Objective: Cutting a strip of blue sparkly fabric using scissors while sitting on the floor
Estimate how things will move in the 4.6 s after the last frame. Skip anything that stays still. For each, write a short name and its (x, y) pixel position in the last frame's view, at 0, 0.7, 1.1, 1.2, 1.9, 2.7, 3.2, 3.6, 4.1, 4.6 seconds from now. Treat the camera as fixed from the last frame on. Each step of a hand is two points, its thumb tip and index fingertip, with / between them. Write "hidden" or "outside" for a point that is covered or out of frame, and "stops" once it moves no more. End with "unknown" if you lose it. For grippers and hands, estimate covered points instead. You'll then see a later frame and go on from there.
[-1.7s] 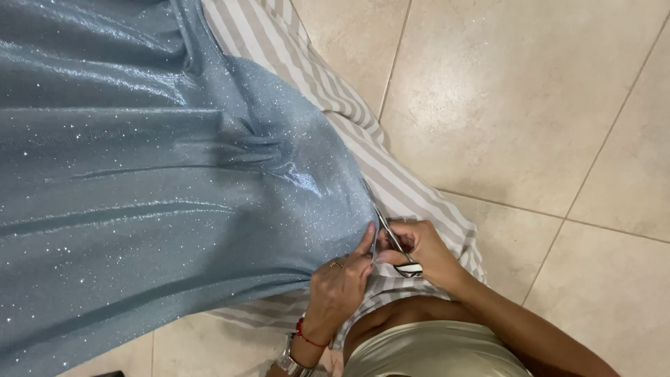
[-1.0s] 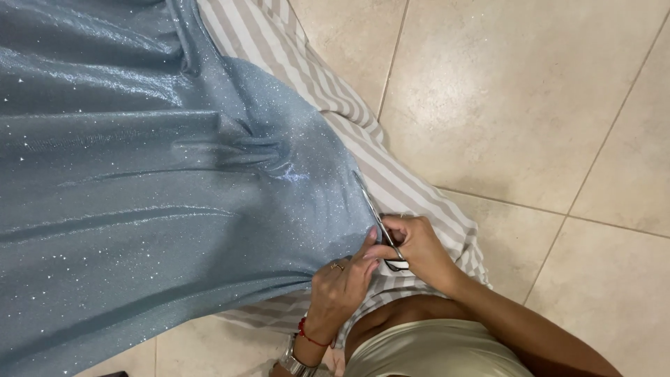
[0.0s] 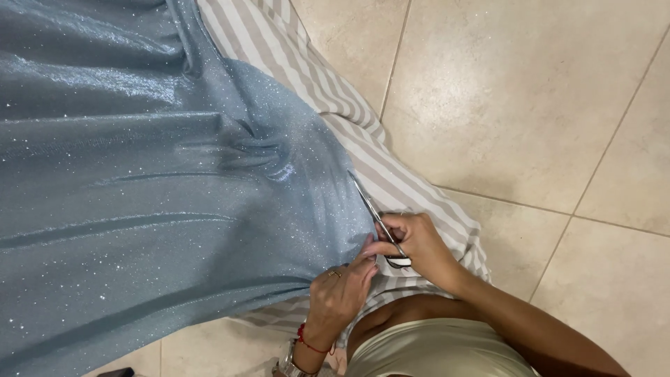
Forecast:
metal scissors: (378, 219) (374, 217) (372, 213) (371, 212) (367, 207) (364, 201) (361, 197) (359, 196) (409, 214) (372, 242)
large blue sparkly fabric: (162, 182) (161, 186) (161, 186) (160, 186) (158, 187) (158, 187) (158, 187) (157, 189) (156, 185) (130, 169)
left hand: (368, 264)/(365, 261) (368, 271)/(364, 266) (369, 273)/(365, 273) (370, 272)/(366, 273) (372, 273)/(365, 271) (372, 276)/(367, 277) (374, 278)/(368, 277) (375, 276)/(368, 278) (367, 278)/(363, 277) (350, 269)/(351, 263)
right hand: (363, 253)/(375, 249) (360, 250)/(384, 249) (358, 247)/(379, 245) (356, 245)/(379, 243) (350, 240)/(374, 241) (347, 232)/(375, 234) (343, 229)/(369, 231) (342, 229)/(369, 230) (384, 224)/(387, 222) (362, 243)/(353, 231)

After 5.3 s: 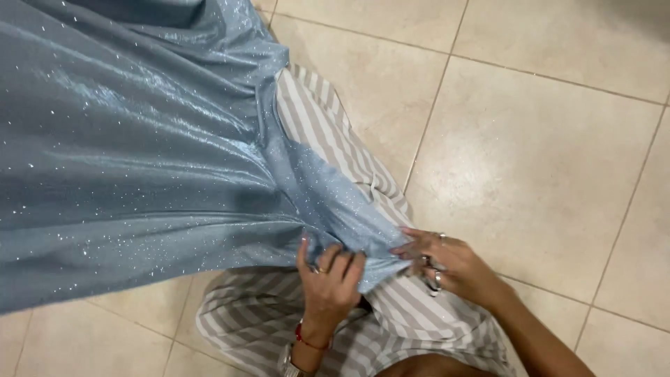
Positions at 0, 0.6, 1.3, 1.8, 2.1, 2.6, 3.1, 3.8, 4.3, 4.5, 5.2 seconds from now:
metal scissors: (427, 266) (441, 281) (464, 273) (421, 291) (413, 285) (411, 278) (411, 275) (411, 270) (408, 264) (406, 262) (400, 254)
large blue sparkly fabric: (157, 162) (186, 197) (199, 203) stops
thin blue fabric strip: (374, 186) (374, 186) (419, 260) stops
left hand: (361, 257)/(361, 250) (375, 307)/(388, 278) (368, 308)/(394, 280) (374, 310)/(396, 285) (378, 308)/(395, 283) (380, 307)/(396, 283) (378, 305)/(397, 283) (383, 306)/(398, 284) (380, 304)/(399, 287) (383, 307)/(399, 288) (376, 309)/(399, 288)
right hand: (413, 272)/(411, 267) (413, 278)/(418, 271) (448, 300)/(443, 266) (417, 329)/(423, 316) (400, 315)/(400, 295) (400, 311)/(415, 304) (403, 310)/(421, 304) (402, 303)/(428, 297) (399, 296)/(424, 288) (398, 295)/(424, 286) (391, 286)/(415, 278)

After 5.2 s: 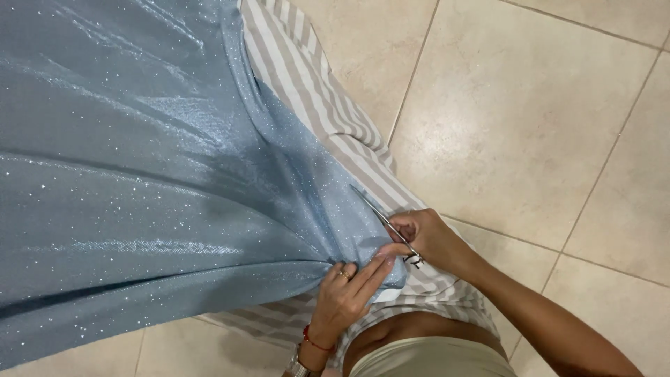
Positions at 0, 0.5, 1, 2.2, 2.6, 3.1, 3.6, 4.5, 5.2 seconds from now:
metal scissors: (388, 223) (388, 224) (384, 221) (437, 266) (404, 237) (392, 228) (390, 227) stops
large blue sparkly fabric: (162, 176) (163, 176) (163, 179) (163, 177) (159, 183) (154, 179) (149, 166) (132, 156) (132, 159)
left hand: (363, 280)/(386, 259) (370, 281)/(389, 261) (368, 282)/(389, 260) (393, 286)/(395, 247) (389, 286)/(394, 250) (392, 291)/(390, 250) (390, 295)/(392, 254) (394, 300)/(398, 258) (392, 299)/(399, 262)
right hand: (379, 256)/(403, 247) (377, 256)/(405, 250) (372, 252)/(400, 247) (417, 285)/(431, 279) (395, 269)/(415, 256) (383, 262)/(414, 245) (382, 260)/(405, 244) stops

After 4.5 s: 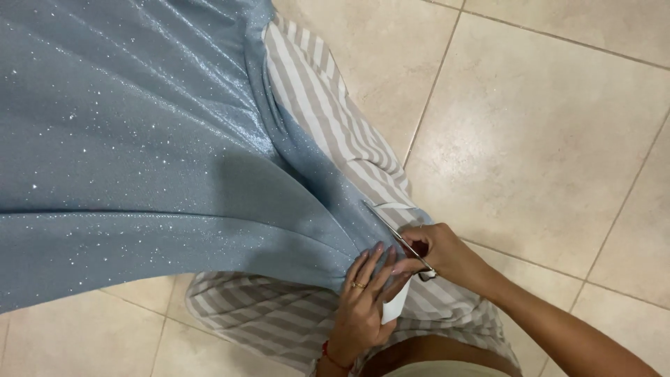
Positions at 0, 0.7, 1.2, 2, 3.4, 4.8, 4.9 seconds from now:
metal scissors: (399, 238) (399, 235) (393, 230) (393, 231) (392, 228) (386, 220) (386, 220)
large blue sparkly fabric: (162, 163) (162, 167) (160, 162) (158, 168) (154, 159) (154, 153) (153, 152)
right hand: (391, 273)/(420, 260) (389, 269)/(417, 260) (383, 262)/(408, 253) (381, 263)/(413, 255) (381, 261)/(410, 250) (376, 256)/(406, 247) (374, 256)/(405, 247)

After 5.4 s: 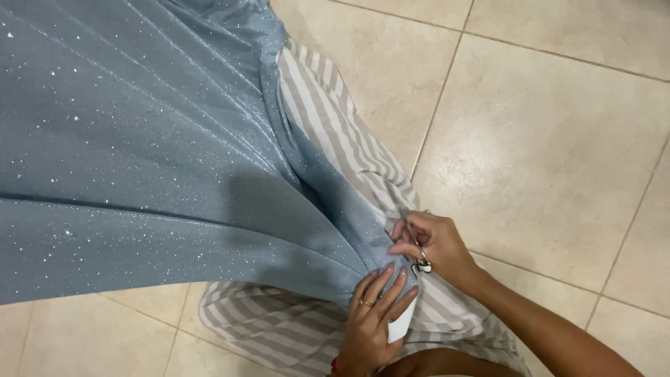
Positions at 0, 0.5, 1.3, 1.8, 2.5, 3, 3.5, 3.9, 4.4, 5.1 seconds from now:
metal scissors: (417, 245) (421, 158) outside (372, 112) (405, 151) (348, 160) (444, 187) (442, 217) (427, 165) (308, 80)
large blue sparkly fabric: (167, 164) (158, 141) (127, 148) (134, 148) (104, 130) (99, 183) (182, 145) (192, 141) (181, 147) (178, 176)
left hand: (413, 328)/(418, 288) (395, 317)/(403, 283) (395, 284)/(398, 271) (378, 298)/(376, 286) (342, 261)/(342, 237) (381, 327)/(380, 309) (390, 318)/(387, 308) (397, 289)/(371, 244) (361, 267)/(367, 255) (396, 370)/(385, 365)
right hand: (389, 256)/(395, 245) (405, 176)/(412, 169) (391, 1)/outside (356, 130)/(368, 126) (407, 151)/(392, 156) (320, 193)/(343, 177) (415, 203)/(432, 202) (425, 228)/(415, 218) (402, 176)/(412, 175) (291, 121)/(311, 103)

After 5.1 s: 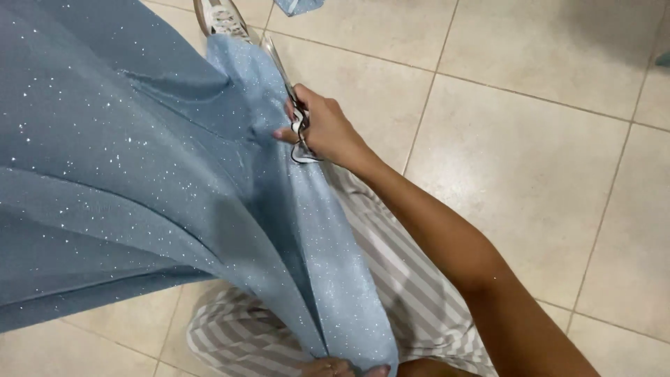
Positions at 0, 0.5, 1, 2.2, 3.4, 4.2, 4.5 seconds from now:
metal scissors: (293, 102) (344, 127) (425, 313) (403, 305) (401, 300) (400, 297) (400, 294)
large blue sparkly fabric: (173, 183) (192, 194) (223, 203) (225, 218) (225, 220) (224, 222) (224, 215)
left hand: (376, 372)/(366, 369) (387, 332)/(395, 308) (388, 328)/(391, 297) (388, 332)/(394, 304) (388, 334)/(396, 308) (386, 340)/(394, 317) (387, 338)/(395, 316)
right hand: (278, 136)/(296, 120) (328, 152)/(337, 139) (416, 348)/(419, 331) (400, 331)/(405, 332) (388, 333)/(395, 320) (386, 330)/(397, 321) (387, 326)/(398, 320)

